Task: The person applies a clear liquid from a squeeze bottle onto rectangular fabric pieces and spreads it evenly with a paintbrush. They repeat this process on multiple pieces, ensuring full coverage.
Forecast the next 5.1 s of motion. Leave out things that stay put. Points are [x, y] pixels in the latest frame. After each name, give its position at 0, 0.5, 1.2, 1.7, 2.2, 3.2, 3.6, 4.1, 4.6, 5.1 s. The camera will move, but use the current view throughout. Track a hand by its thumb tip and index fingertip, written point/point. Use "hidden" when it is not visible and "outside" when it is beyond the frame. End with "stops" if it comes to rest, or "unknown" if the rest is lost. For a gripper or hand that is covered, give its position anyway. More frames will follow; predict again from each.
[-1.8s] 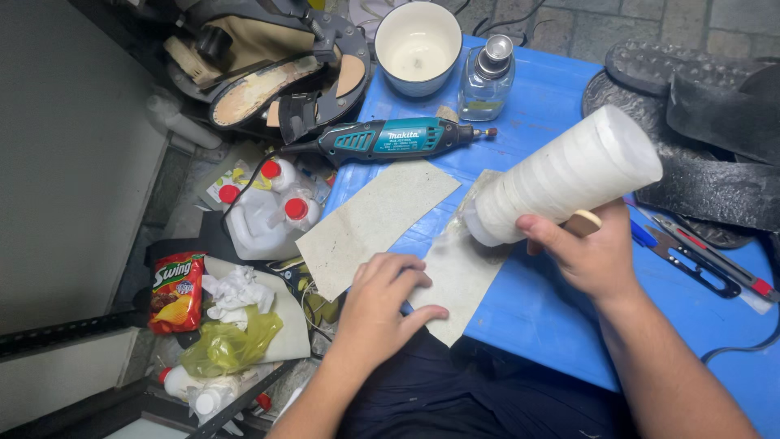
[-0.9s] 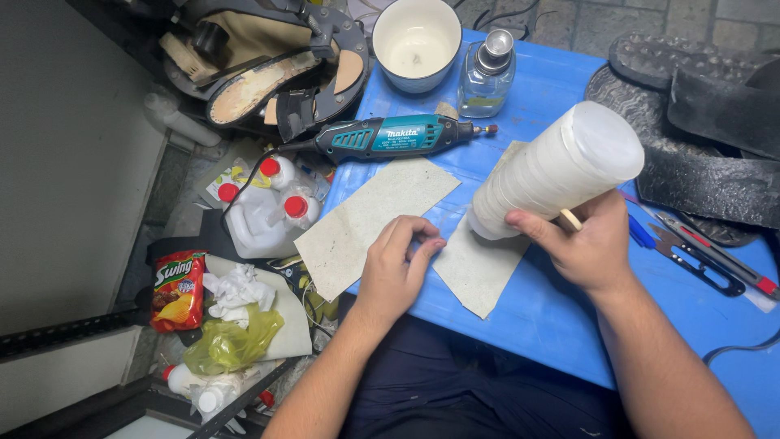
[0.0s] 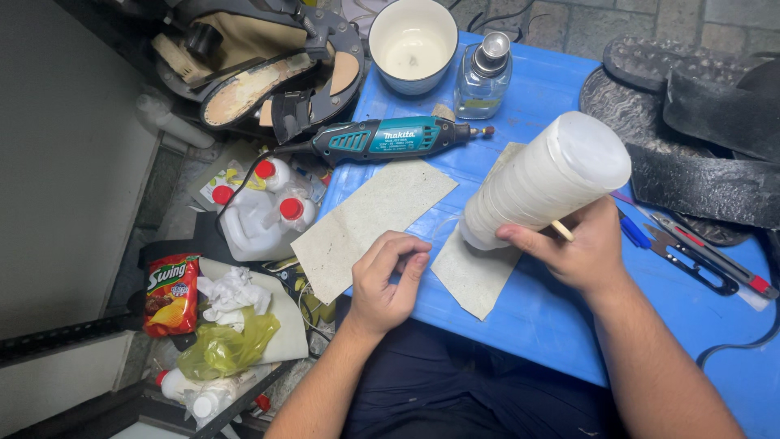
white plastic squeeze bottle: [545, 182] [539, 172] [570, 165] [606, 153] [584, 163] [590, 151] [583, 59] [606, 40] [577, 59] [577, 59]
wooden-handled paintbrush: [561, 229] [550, 218] [584, 208] [609, 204] [601, 203] [589, 209] [650, 180] [659, 152] [591, 178] [524, 266]
left hand: [426, 254]/[425, 245] [433, 250]/[433, 241] [462, 251]/[469, 235] [483, 227]/[485, 215] [467, 248]/[465, 239] [577, 227]/[509, 111] [602, 87]/outside [611, 66]/outside [518, 259]/[509, 246] [479, 304]/[477, 287]
right hand: [500, 235]/[520, 183] [498, 216]/[516, 175] [528, 204]/[544, 171] [553, 194]/[579, 160] [547, 205]/[563, 164] [638, 144]/[562, 147] [659, 159]/[646, 142] [668, 139]/[640, 111] [578, 183]/[576, 166] [512, 275]/[512, 256]

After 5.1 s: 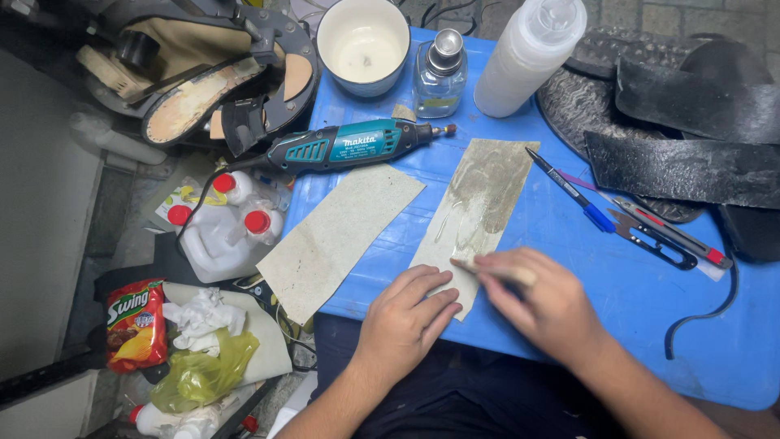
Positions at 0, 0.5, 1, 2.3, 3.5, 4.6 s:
wooden-handled paintbrush: [495, 271] [493, 292] [493, 278] [465, 219] [460, 235] [485, 226]
right hand: [484, 280]/[483, 262] [490, 301]/[481, 276] [488, 289]/[481, 266] [459, 230]/[456, 215] [444, 247]/[443, 234] [461, 222]/[479, 213]

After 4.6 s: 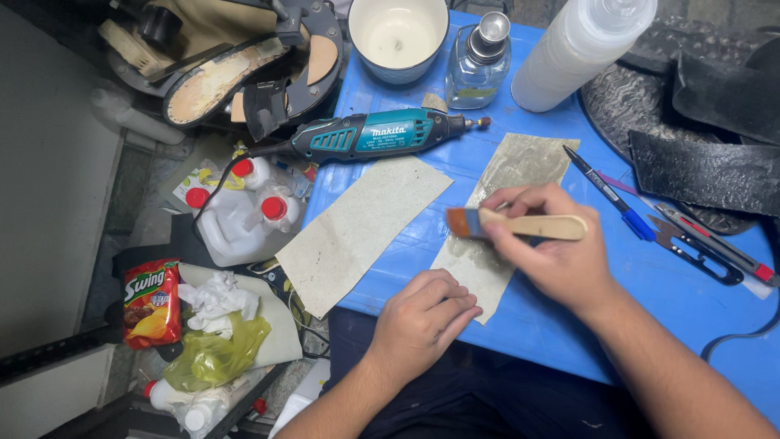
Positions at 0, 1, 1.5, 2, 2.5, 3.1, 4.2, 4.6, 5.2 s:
wooden-handled paintbrush: [516, 226] [537, 252] [632, 141] [578, 156] [602, 218] [612, 246] [606, 265] [551, 297] [543, 295]
beige fabric strip: [502, 222] [487, 252] [499, 228] stops
pen with blue cap: [609, 193] [597, 204] [605, 198] [615, 191] [629, 181] stops
right hand: [489, 220]/[510, 211] [509, 241]/[526, 229] [610, 136]/[619, 135] [551, 161]/[559, 155] [569, 209]/[579, 208] [569, 240]/[583, 236] [565, 267]/[604, 251] [539, 298]/[570, 278] [539, 289]/[553, 276]

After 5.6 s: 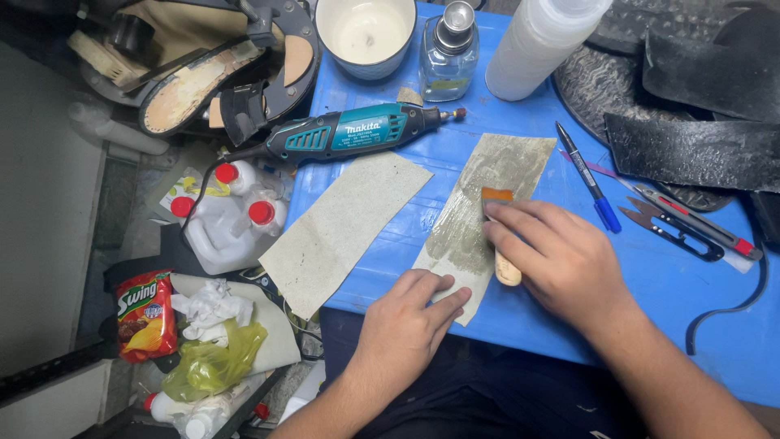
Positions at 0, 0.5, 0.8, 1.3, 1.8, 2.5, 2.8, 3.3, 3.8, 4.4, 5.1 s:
white plastic squeeze bottle: [545, 39] [545, 39] [545, 39] [545, 39] [545, 39] [545, 39] [545, 39] [545, 39] [545, 39] [545, 39] [692, 148]
wooden-handled paintbrush: [502, 237] [546, 162] [535, 135] [530, 148] [510, 178] [588, 187] [581, 150] [538, 128] [636, 187] [629, 183] [646, 232]
beige fabric strip: [481, 221] [481, 221] [481, 221] [481, 221] [481, 221] [481, 221] [481, 221] [481, 221] [481, 221] [481, 221] [470, 335]
left hand: [458, 318]/[468, 292] [458, 317]/[466, 291] [457, 317]/[465, 291] [459, 316]/[466, 291] [458, 318]/[466, 292] [457, 318]/[464, 294] [459, 319]/[467, 295] [457, 318]/[465, 293] [457, 320]/[463, 298] [593, 75]/outside [713, 239]/[630, 55]
right hand: [515, 244]/[511, 226] [515, 164]/[527, 156] [507, 143]/[522, 138] [528, 141]/[539, 132] [497, 180]/[508, 174] [560, 198]/[570, 195] [561, 150]/[573, 145] [519, 127]/[531, 116] [615, 183]/[628, 162] [614, 174]/[628, 158] [713, 166]/[637, 162]

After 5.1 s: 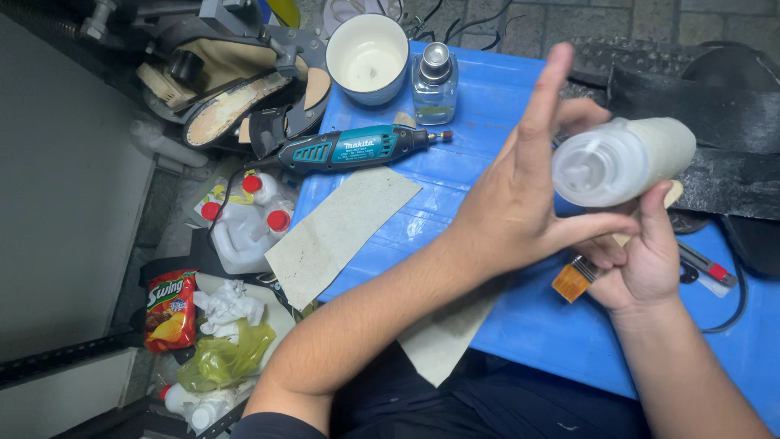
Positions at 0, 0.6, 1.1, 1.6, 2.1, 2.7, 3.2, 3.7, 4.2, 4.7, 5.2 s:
white plastic squeeze bottle: [623, 159] [575, 174] [556, 183] [564, 180] [559, 163] [550, 174] stops
wooden-handled paintbrush: [612, 241] [573, 244] [581, 248] [586, 251] [590, 242] [581, 248] [579, 254] [533, 281] [511, 268] [516, 267] [547, 271]
beige fabric strip: [448, 332] [452, 372] hidden hidden hidden [475, 364] [384, 404] [459, 231] [440, 245] [439, 243] [436, 224]
left hand: [639, 240]/[545, 76] [481, 326]/[473, 291] [460, 391]/[454, 382] [488, 290]/[483, 283] [498, 257]/[494, 249] [481, 335]/[484, 319] [338, 424]/[333, 405] [391, 263]/[398, 244] [395, 291]/[389, 288] [366, 281]/[362, 271] [433, 191]/[422, 181]
right hand: [672, 181]/[606, 175] [598, 196]/[559, 191] [602, 181]/[564, 192] [600, 183]/[561, 183] [609, 184]/[559, 187] [601, 200]/[563, 199] [591, 209]/[576, 229] [535, 234]/[493, 244] [500, 252]/[490, 212] [485, 263]/[497, 235] [510, 275]/[513, 254]

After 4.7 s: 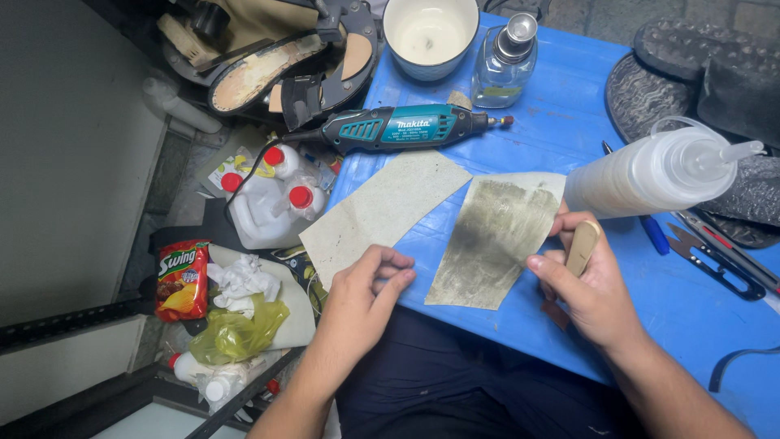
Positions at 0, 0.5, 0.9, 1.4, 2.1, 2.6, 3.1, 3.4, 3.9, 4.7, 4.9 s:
white plastic squeeze bottle: [648, 174] [648, 174] [648, 174] [656, 187] [724, 144] [750, 139] [738, 97] [686, 87] [661, 104] [638, 117] [639, 116]
wooden-handled paintbrush: [573, 268] [603, 274] [621, 292] [594, 266] [676, 210] [700, 211] [704, 179] [666, 168] [654, 173] [638, 181] [634, 182]
beige fabric strip: [495, 239] [513, 221] [542, 225] stops
left hand: [411, 274]/[404, 262] [492, 182]/[476, 170] [511, 183]/[499, 149] [493, 167]/[498, 144] [598, 187]/[560, 183] [532, 153]/[527, 151] [523, 163]/[527, 156] [517, 159]/[510, 155] [509, 155]/[503, 156] stops
right hand: [538, 262]/[551, 233] [562, 276]/[564, 253] [703, 221]/[572, 219] [670, 205]/[609, 181] [741, 151]/[661, 137] [746, 157]/[675, 142] [678, 139]/[688, 110] [637, 137]/[645, 113] [588, 146]/[622, 114] [567, 160]/[609, 117] [572, 156]/[619, 116]

